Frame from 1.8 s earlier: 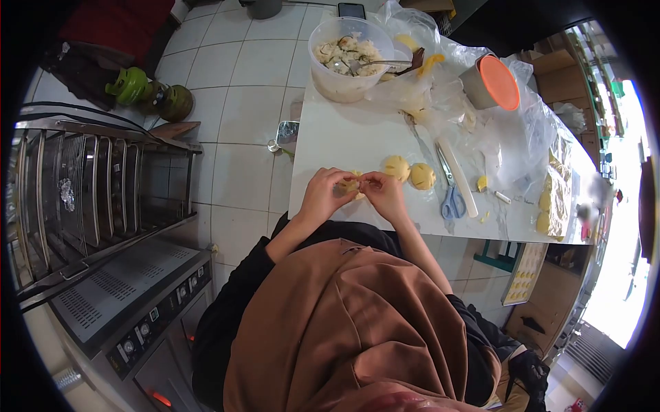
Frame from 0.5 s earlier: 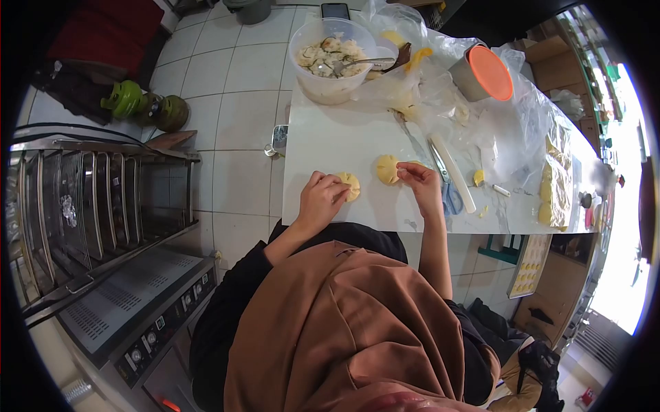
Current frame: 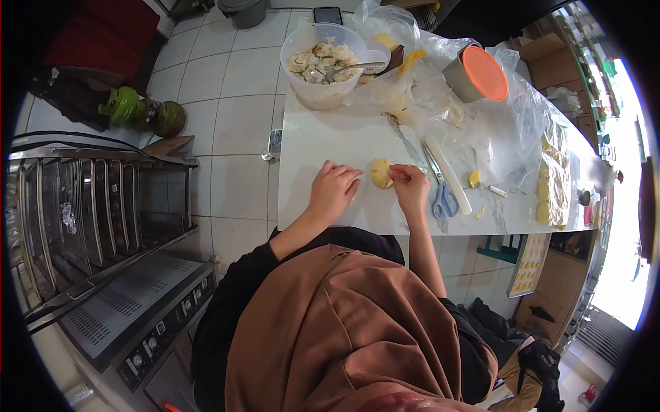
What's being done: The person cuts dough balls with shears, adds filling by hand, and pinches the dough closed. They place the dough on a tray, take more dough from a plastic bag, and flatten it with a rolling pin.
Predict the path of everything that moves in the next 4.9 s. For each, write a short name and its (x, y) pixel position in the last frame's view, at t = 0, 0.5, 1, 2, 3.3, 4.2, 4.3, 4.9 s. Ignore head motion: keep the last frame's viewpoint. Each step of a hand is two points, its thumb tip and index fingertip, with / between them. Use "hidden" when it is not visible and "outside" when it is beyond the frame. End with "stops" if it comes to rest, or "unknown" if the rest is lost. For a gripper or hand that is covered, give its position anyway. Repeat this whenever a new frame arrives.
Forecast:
left hand: (358, 182)/(360, 174) (377, 176)/(377, 173) (375, 171)/(374, 168) (360, 158)/(362, 151) (215, 145)/(214, 134) (211, 148)/(212, 140) (210, 148)/(211, 140) (218, 144)/(219, 135)
right hand: (394, 171)/(396, 167) (395, 172)/(396, 169) (393, 175)/(394, 171) (372, 157)/(366, 154) (339, 47)/(337, 46) (326, 48)/(328, 46) stops

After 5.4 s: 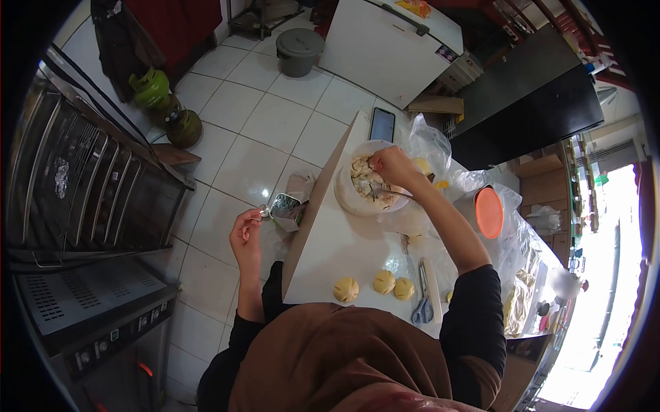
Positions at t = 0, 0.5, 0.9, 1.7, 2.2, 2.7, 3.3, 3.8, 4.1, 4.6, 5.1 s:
left hand: (255, 219)/(258, 212) (265, 219)/(267, 212) (269, 223)/(272, 215) (321, 249)/(326, 241) (323, 254)/(328, 245) (321, 251)/(325, 243) (307, 240)/(312, 232) (251, 240)/(249, 232) (303, 253)/(299, 242) (293, 267)/(295, 260) (275, 265)/(278, 259)
right hand: (379, 166)/(375, 162) (384, 169)/(383, 169) (409, 170)/(403, 170) (420, 294)/(421, 292) (414, 298)/(416, 294) (416, 295)/(419, 292) (442, 263)/(441, 257) (396, 188)/(389, 182) (386, 196)/(387, 191) (398, 213)/(416, 214) (337, 304)/(348, 275)

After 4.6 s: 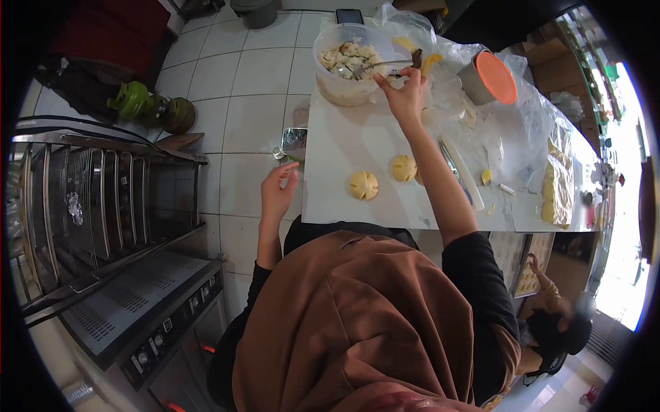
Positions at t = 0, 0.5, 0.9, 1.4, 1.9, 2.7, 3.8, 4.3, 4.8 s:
scored dough ball: (363, 185) (363, 185) (373, 179) (420, 236) (416, 296) (402, 270) (374, 228) stops
scored dough ball: (421, 176) (421, 176) (421, 176) (421, 176) (421, 176) (421, 176) (421, 176) (421, 176) (444, 163)
metal baking tray with dough balls: hidden hidden hidden hidden (373, 213) (365, 254) stops
left hand: (296, 174)/(296, 166) (277, 179)/(279, 173) (265, 179)/(268, 172) (298, 246)/(300, 239) (352, 215)/(350, 213) (341, 312)/(339, 305) (337, 332)/(336, 326) stops
right hand: (382, 81)/(404, 77) (356, 203)/(356, 165) (369, 185)/(370, 170) (424, 248)/(414, 225) (415, 306)/(412, 291) (398, 281)/(401, 268) (375, 239)/(368, 225) (425, 196)/(430, 163) (444, 170)/(444, 149)

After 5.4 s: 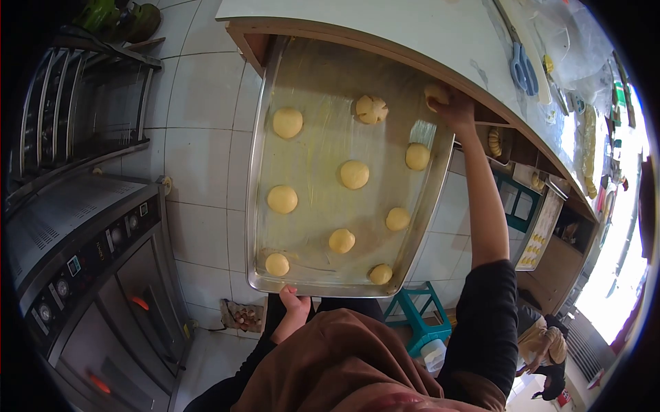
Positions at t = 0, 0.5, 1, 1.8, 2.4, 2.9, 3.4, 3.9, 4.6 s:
scored dough ball: outside outside outside (322, 107) (297, 52) (290, 41) hidden hidden hidden
metal baking tray with dough balls: (348, 171) (347, 171) (349, 169) (343, 168) (340, 168) (342, 167) (355, 132) (376, 95) (382, 105)
left hand: (293, 289)/(294, 279) (293, 287)/(292, 279) (294, 286)/(293, 278) (296, 287)/(294, 280) (293, 286)/(290, 287) (294, 283)/(293, 278) (306, 207)/(305, 191) (319, 96)/(330, 101) (114, 12)/(124, 9)
right hand: (432, 101)/(442, 82) (436, 122)/(442, 92) outside (334, 130)/(311, 98) (307, 60)/(295, 38) (356, 92)/(362, 66) (389, 234)/(393, 223) (415, 260)/(418, 243) unknown

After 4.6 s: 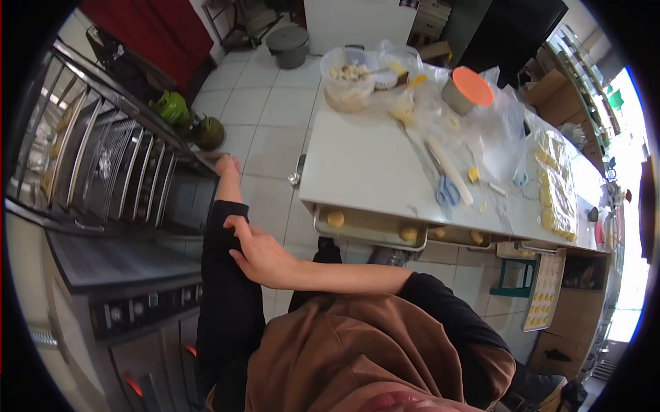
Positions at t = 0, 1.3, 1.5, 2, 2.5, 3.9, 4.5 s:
clear plastic dough cover: (557, 185) (557, 185) (557, 185) (557, 185) (557, 185) (549, 159) (556, 186)
left hand: (225, 155)/(231, 156) (306, 119)/(309, 117) (315, 143)/(322, 139) (291, 276)/(295, 266) (314, 303)/(314, 290) (441, 244)/(437, 241) (445, 241)/(441, 238)
right hand: (235, 248)/(232, 224) (535, 198)/(529, 196) (542, 242)/(538, 238) (548, 292)/(544, 289) (563, 195)/(563, 189) (555, 121)/(556, 116) (546, 142)/(545, 126)

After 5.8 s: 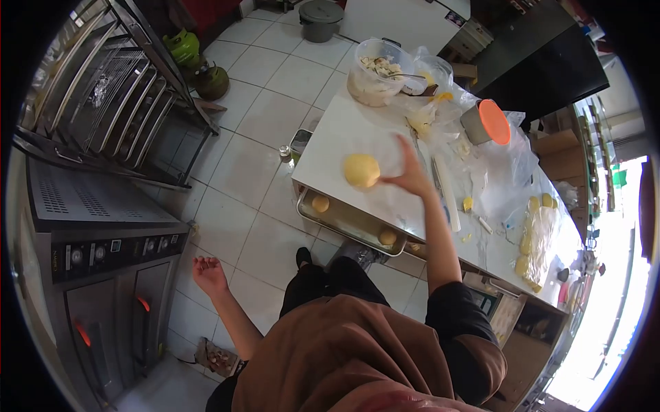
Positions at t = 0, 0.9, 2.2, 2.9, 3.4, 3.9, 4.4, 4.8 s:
white rolling pin: (449, 196) (358, 174) (352, 190) (222, 121) (212, 122) (216, 119) (236, 111) (286, 167)
plain yellow dough piece: (361, 171) (365, 167) (363, 163) (357, 164) (360, 165) (348, 121) stops
left hand: (198, 262)/(193, 258) (351, 165)/(354, 140) (337, 175)/(348, 159) (238, 142)/(234, 141) (232, 145)/(229, 144) (232, 141)/(229, 139) (257, 144)/(254, 141) (313, 185)/(308, 185)
right hand: (382, 177)/(398, 135) (381, 184)/(386, 163) (373, 196)/(376, 179) (363, 162)/(376, 142) (367, 157)/(366, 149) (340, 144)/(356, 119) (324, 143)/(350, 123) (395, 267)/(407, 256)

